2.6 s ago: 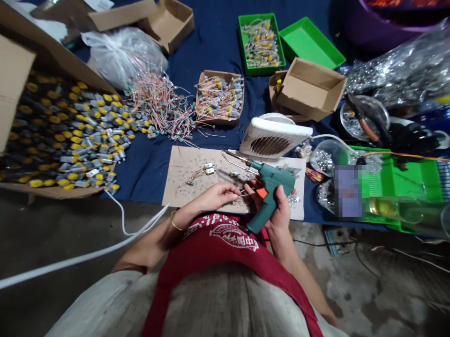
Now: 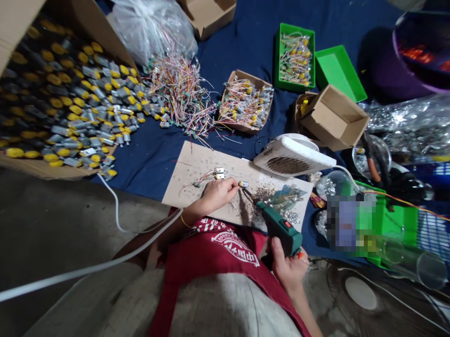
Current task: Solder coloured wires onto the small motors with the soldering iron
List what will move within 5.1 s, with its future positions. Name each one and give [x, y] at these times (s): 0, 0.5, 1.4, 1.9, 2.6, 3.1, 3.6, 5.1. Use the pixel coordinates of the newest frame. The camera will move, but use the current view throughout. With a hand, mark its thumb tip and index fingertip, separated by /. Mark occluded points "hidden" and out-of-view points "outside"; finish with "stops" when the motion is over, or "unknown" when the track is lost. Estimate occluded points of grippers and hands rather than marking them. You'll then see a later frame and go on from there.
green soldering gun: [280, 227] [279, 228] [276, 228] [306, 240] [313, 252] [308, 246] [308, 245] [315, 251]
thin coloured wire lead: [237, 187] [237, 187] [237, 187] [245, 197] [263, 202] stops
left hand: [236, 187]/[236, 189] [236, 187]/[236, 189] [235, 187]/[236, 188] [243, 199]/[242, 201] [260, 202]/[257, 202] stops
right hand: [273, 236]/[273, 250] [271, 238]/[272, 249] [270, 238]/[270, 248] [296, 249]/[293, 258] [307, 258]/[297, 270] [302, 253]/[296, 266] [303, 251]/[298, 267] [310, 260]/[302, 270]

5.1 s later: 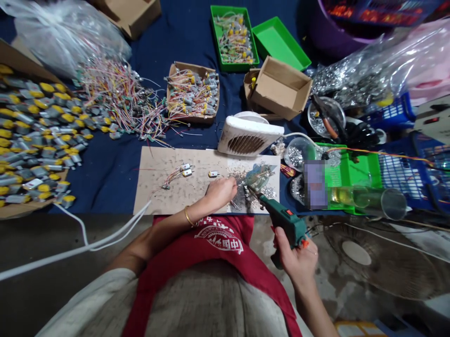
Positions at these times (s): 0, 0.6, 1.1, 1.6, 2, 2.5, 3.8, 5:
green soldering gun: [283, 218] [286, 219] [292, 221] [308, 223] [339, 231] [298, 211] [292, 215] [279, 219]
thin coloured wire lead: [238, 185] [237, 186] [238, 190] [234, 194] [230, 197] [225, 201] [228, 200] [234, 192]
left hand: [234, 186]/[233, 188] [233, 187]/[233, 189] [232, 192]/[233, 193] [236, 198]/[235, 193] [255, 182]/[254, 186] [221, 190]/[219, 191] [226, 195]/[227, 197] [230, 189]/[231, 193]
right hand: [278, 227]/[277, 238] [281, 227]/[278, 237] [285, 228]/[281, 241] [300, 228]/[292, 239] [328, 234]/[322, 230] [289, 217]/[285, 221] [286, 220]/[278, 228] [272, 228]/[273, 240]

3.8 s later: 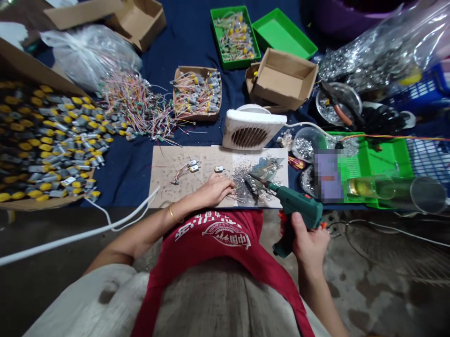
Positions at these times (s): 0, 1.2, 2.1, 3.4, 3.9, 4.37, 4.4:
green soldering gun: [299, 205] [286, 210] [279, 208] [270, 210] [284, 213] [291, 210] [291, 210]
thin coloured wire lead: [234, 194] [240, 186] stops
right hand: [292, 209]/[285, 220] [278, 219]/[280, 232] [275, 214]/[278, 229] [266, 219]/[264, 213] [277, 221]/[279, 229] [285, 219]/[287, 233] [285, 219]/[287, 234]

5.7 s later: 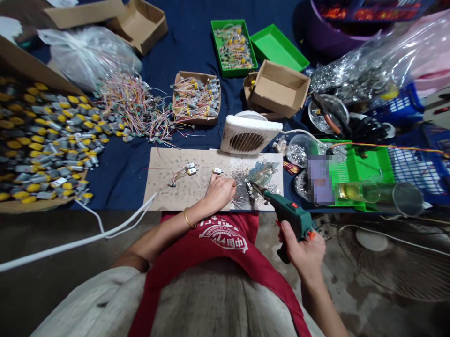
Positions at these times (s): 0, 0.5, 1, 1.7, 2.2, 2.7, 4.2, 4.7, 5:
green soldering gun: [289, 212] [292, 210] [294, 205] [281, 200] [267, 195] [255, 197] [248, 198] [258, 200] [260, 200]
thin coloured wire lead: [236, 188] [232, 191] [224, 187] [213, 181] stops
left hand: [234, 187]/[233, 190] [229, 185]/[229, 185] [233, 197]/[232, 198] [207, 179]/[212, 180] [213, 179]/[215, 181] stops
right hand: [283, 220]/[284, 234] [284, 217]/[284, 231] [285, 213]/[283, 226] [271, 208]/[273, 220] [260, 203]/[261, 220] [251, 205]/[251, 212] [243, 207]/[248, 217] [253, 211]/[257, 225] [255, 211]/[257, 223]

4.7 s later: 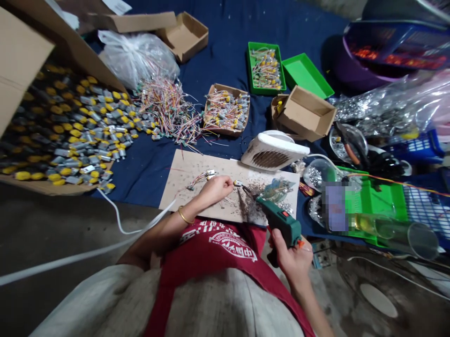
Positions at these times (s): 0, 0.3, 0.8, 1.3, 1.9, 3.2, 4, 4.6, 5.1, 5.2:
green soldering gun: [279, 218] [281, 218] [282, 220] [290, 223] [282, 209] [274, 193] [283, 196] [291, 202] [301, 215] [302, 214]
left hand: [230, 187]/[231, 190] [230, 187]/[231, 190] [228, 188]/[230, 189] [226, 198]/[223, 202] [230, 183]/[232, 185] [229, 184]/[231, 185] [230, 183]/[231, 185] [229, 184]/[231, 186] [226, 183]/[228, 176] [225, 192]/[227, 177]
right hand: [274, 228]/[274, 243] [276, 229]/[275, 241] [278, 230]/[277, 244] [284, 231]/[281, 237] [278, 217]/[277, 234] [268, 201]/[278, 222] [277, 205]/[285, 228] [285, 210]/[287, 231] [293, 220]/[288, 237] [297, 220]/[289, 235]

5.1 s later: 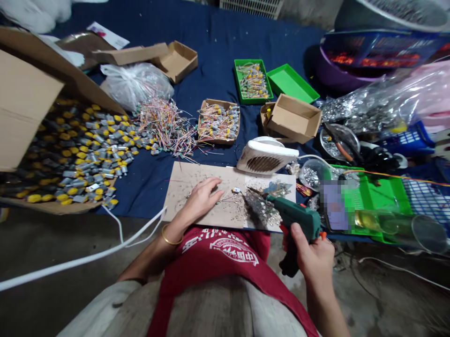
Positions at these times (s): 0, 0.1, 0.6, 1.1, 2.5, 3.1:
green soldering gun: [297, 215] [298, 214] [298, 215] [294, 213] hidden [306, 215]
small silver motor with yellow cap: [236, 190] [236, 190] [236, 190] [230, 180] [209, 185] [209, 185]
thin coloured wire lead: [227, 197] [227, 197] [231, 195] hidden [197, 190] hidden
thin coloured wire lead: hidden hidden hidden hidden [177, 148] [227, 200]
left hand: [223, 190]/[225, 183] [223, 198]/[224, 184] [231, 194]/[229, 197] [228, 180]/[228, 187] [173, 153]/[175, 154] [222, 196]/[218, 199]
right hand: [289, 220]/[287, 238] [293, 221]/[288, 237] [297, 224]/[289, 227] [292, 219]/[284, 226] unknown

